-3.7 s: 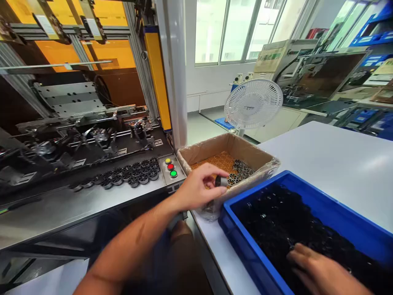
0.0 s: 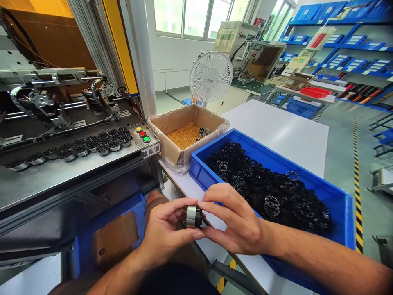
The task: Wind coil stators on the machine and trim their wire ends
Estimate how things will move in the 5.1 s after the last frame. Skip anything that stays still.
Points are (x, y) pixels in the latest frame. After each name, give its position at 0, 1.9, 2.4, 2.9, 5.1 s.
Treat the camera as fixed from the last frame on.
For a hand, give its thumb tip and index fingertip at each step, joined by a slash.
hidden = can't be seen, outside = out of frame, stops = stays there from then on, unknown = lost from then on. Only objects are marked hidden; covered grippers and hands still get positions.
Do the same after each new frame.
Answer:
unwound metal stator core: (192, 217) (54, 174) (58, 163) stops
left hand: (204, 237)/(198, 203) (64, 171)/(60, 169) (38, 184)/(21, 169) outside outside
right hand: (204, 227)/(200, 211) (209, 213)/(204, 193) unknown

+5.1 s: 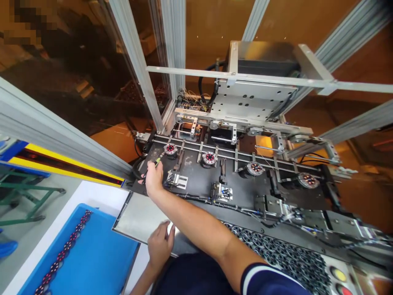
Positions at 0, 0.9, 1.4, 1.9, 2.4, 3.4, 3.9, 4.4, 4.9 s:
wire cutters with green-black handles: (157, 163) (179, 199) (203, 179) (204, 176) (265, 209) (264, 194) (354, 231) (329, 213) (326, 209)
right hand: (149, 161)/(152, 159) (171, 206)/(170, 190) (198, 177)/(197, 173) (199, 174)/(198, 172) (267, 215)/(253, 195) (261, 194)/(255, 188) (358, 240)/(334, 216) (336, 213)/(324, 207) (336, 213)/(324, 206)

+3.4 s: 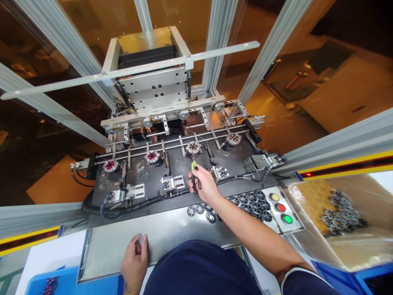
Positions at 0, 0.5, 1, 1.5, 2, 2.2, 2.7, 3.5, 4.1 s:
wire cutters with green-black handles: (195, 170) (244, 170) (240, 162) (240, 160) (245, 188) (194, 245) (249, 166) (240, 159) (241, 159)
right hand: (191, 172)/(190, 169) (248, 176)/(238, 164) (245, 160)/(240, 158) (245, 159)/(240, 157) (250, 199)/(233, 184) (207, 272)/(190, 244) (252, 170)/(245, 159) (242, 154)/(236, 157) (241, 155)/(235, 158)

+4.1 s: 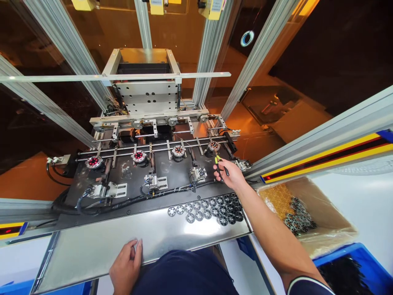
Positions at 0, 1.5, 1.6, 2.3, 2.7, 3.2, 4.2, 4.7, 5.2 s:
wire cutters with green-black handles: (219, 163) (148, 232) stops
red wound stator: (94, 162) (94, 162) (94, 162) (98, 163) (98, 162) (95, 161) (89, 251) (93, 244) (93, 244)
red wound stator: (139, 156) (139, 156) (139, 156) (138, 156) (138, 157) (124, 169) (106, 242) stops
left hand: (139, 243)/(136, 242) (74, 189)/(74, 180) (82, 178)/(81, 168) (97, 166)/(99, 160) (97, 163)/(98, 159) (95, 159)/(95, 153) (87, 248)/(86, 244) (171, 155)/(177, 148) (178, 156)/(179, 151)
right hand: (218, 158)/(214, 161) (148, 167)/(143, 164) (146, 161)/(139, 158) (140, 163)/(135, 160) (136, 163)/(134, 159) (124, 177)/(123, 178) (149, 222)/(144, 216) (216, 147)/(215, 143) (213, 151)/(212, 147)

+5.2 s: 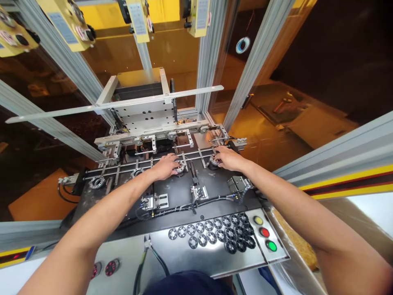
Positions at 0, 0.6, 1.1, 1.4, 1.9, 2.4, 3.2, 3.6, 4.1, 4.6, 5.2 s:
copper wound stator: (179, 166) (174, 190) (151, 218) (115, 258) outside (95, 281) stops
copper wound stator: (216, 159) (217, 159) (220, 157) (206, 166) (119, 288) (108, 276) stops
unwound metal stator core: (173, 234) (173, 234) (173, 234) (173, 234) (173, 234) (164, 245) (144, 274) outside outside outside (97, 181)
left hand: (177, 172)/(179, 166) (171, 194)/(171, 190) (152, 226)/(139, 210) (119, 270)/(81, 256) outside outside outside/(128, 281) outside outside outside (87, 278)/(70, 273)
right hand: (216, 164)/(215, 160) (215, 164)/(215, 160) (214, 161)/(215, 159) (203, 174)/(202, 173) outside/(116, 294) (147, 264)/(144, 256) outside/(119, 289) outside outside outside (90, 189)/(89, 185)

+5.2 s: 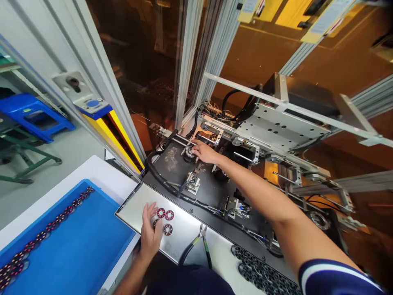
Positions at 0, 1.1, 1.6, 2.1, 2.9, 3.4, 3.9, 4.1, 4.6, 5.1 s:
unwound metal stator core: (244, 269) (244, 269) (244, 269) (242, 265) (211, 271) (208, 268) (212, 280) (232, 180) (220, 168) (218, 167)
left hand: (159, 218)/(148, 203) (161, 216)/(149, 202) (163, 217)/(150, 201) (174, 237)/(160, 215) (232, 289)/(225, 267) outside/(223, 272) outside/(233, 269) (218, 255)/(211, 235) (202, 246)/(197, 235) (223, 259)/(227, 247)
right hand: (188, 153)/(186, 148) (189, 154)/(189, 151) (202, 159)/(191, 153) (259, 279)/(253, 269) outside/(229, 290) outside outside (254, 204)/(249, 210) (229, 173)/(227, 172) (222, 172)/(221, 167)

